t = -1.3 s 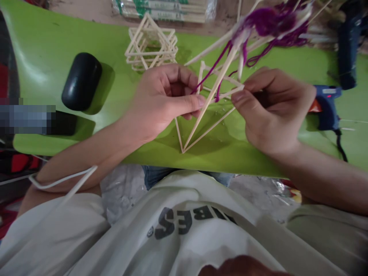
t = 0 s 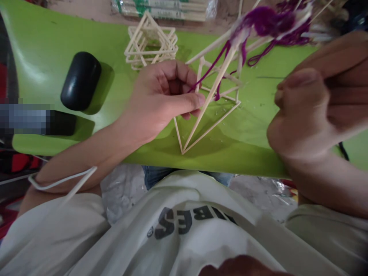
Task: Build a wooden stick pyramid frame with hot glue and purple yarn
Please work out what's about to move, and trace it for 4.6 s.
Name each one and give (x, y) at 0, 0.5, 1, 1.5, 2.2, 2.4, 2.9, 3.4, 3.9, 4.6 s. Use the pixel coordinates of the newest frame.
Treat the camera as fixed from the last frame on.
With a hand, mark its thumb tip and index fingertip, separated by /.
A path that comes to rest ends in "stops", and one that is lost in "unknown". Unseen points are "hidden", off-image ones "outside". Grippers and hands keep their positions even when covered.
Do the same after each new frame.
left hand: (208, 99)/(199, 92) (215, 99)/(202, 89) (210, 102)/(200, 90) (210, 103)/(199, 90) (208, 101)/(199, 89) (207, 101)/(204, 86) (205, 106)/(205, 92) (209, 103)/(203, 92) (214, 95)/(206, 93) (203, 98)/(202, 95)
right hand: (283, 78)/(276, 98) (241, 88)/(241, 103) (233, 94)/(237, 109) (232, 102)/(244, 117) (246, 116)/(255, 121) (254, 106)/(256, 117) (255, 98)/(258, 107) (249, 119)/(247, 106) (244, 115)/(246, 112) (236, 117)/(240, 110)

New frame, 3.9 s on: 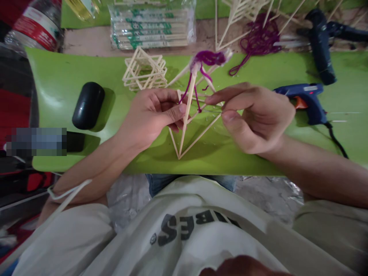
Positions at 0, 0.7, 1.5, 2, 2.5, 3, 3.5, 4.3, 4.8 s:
left hand: (195, 106)/(190, 105) (188, 109)/(188, 106) (186, 110)/(184, 108) (182, 103)/(186, 103) (185, 106)/(187, 104) (185, 108)/(185, 106) (186, 109)/(185, 107) (189, 109)/(186, 111) (190, 109)/(186, 109)
right hand: (222, 121)/(221, 118) (218, 122)/(217, 117) (218, 123)/(218, 118) (222, 119)/(220, 121) (246, 96)/(236, 92) (237, 70)/(236, 76) (225, 107)/(222, 96) (211, 112)/(205, 113) (217, 119)/(212, 122)

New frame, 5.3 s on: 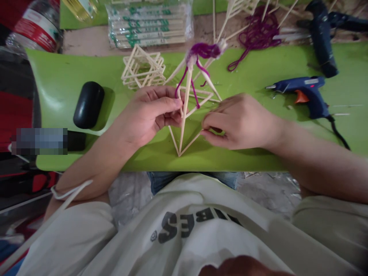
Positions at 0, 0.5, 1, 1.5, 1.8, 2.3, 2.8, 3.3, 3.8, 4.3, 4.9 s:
right hand: (204, 131)/(213, 132) (200, 118)/(219, 110) (200, 118)/(216, 113) (198, 117)/(217, 109) (197, 122)/(218, 111) (195, 122)/(206, 97) (201, 115)/(194, 105) (202, 123)/(192, 89) (216, 106)/(225, 114) (197, 122)/(214, 118) (212, 100)/(208, 105)

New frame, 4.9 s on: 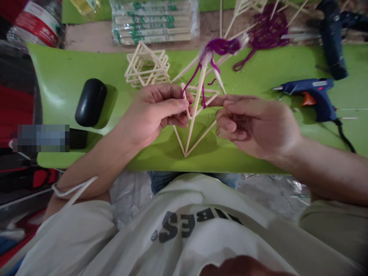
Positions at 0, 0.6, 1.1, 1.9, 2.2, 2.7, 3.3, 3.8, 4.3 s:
wooden stick pyramid frame with purple yarn: (201, 95) (201, 95) (209, 86) (209, 85) (209, 82) stops
left hand: (189, 103)/(191, 103) (190, 103)/(190, 102) (191, 100)/(188, 102) (199, 108)/(196, 112) (199, 104)/(194, 108) (197, 101)/(193, 106) (195, 95)/(199, 102) (188, 85)/(182, 108) (190, 93)/(187, 104)
right hand: (219, 101)/(214, 105) (209, 110)/(224, 125) (202, 129)/(208, 135) (228, 119)/(232, 122) (225, 97)/(229, 86) (222, 100)/(228, 94) (204, 112)/(206, 110) (218, 98)/(212, 98) (218, 98)/(214, 98)

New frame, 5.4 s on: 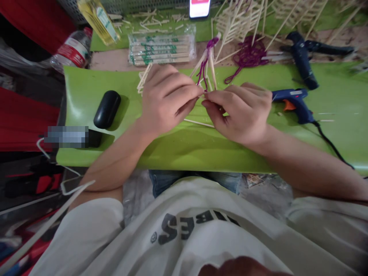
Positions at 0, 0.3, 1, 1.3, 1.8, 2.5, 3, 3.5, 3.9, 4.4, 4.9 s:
wooden stick pyramid frame with purple yarn: (204, 90) (206, 92) (204, 90) (204, 87) (202, 85) (200, 84) stops
left hand: (201, 96)/(195, 95) (201, 98)/(195, 99) (197, 103)/(204, 97) (199, 99)/(200, 91) (204, 92)/(195, 84) (195, 93)/(199, 78) (193, 82)/(199, 79) (191, 79)/(195, 77) (186, 76)/(191, 79) (182, 89)/(200, 75) (190, 80)/(198, 65)
right hand: (204, 107)/(202, 101) (218, 90)/(211, 95) (208, 95)/(206, 101) (213, 93)/(210, 95) (212, 80)/(206, 88) (204, 76)/(210, 87) (204, 76)/(201, 76) (203, 73)/(196, 81) (203, 73)/(199, 85) (201, 73)/(199, 82) (201, 72)/(198, 81)

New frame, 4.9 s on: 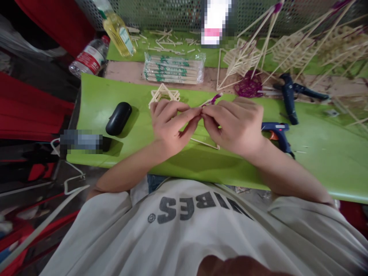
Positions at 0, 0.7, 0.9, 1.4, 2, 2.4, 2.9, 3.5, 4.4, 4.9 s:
left hand: (197, 116)/(205, 110) (193, 116)/(195, 118) (196, 116)/(198, 114) (196, 118)/(200, 116) (200, 119)/(209, 108) (199, 117)/(201, 114) (202, 116)/(200, 113) (200, 115)/(200, 115) (199, 116)/(201, 114) (203, 122)/(203, 119)
right hand: (206, 113)/(204, 116) (207, 114)/(204, 118) (206, 116)/(204, 120) (207, 116)/(204, 117) (209, 113)/(205, 116) (211, 112)/(204, 115) (210, 113)/(206, 115) (208, 114)/(204, 114) (206, 117)/(205, 119) (209, 123)/(209, 127)

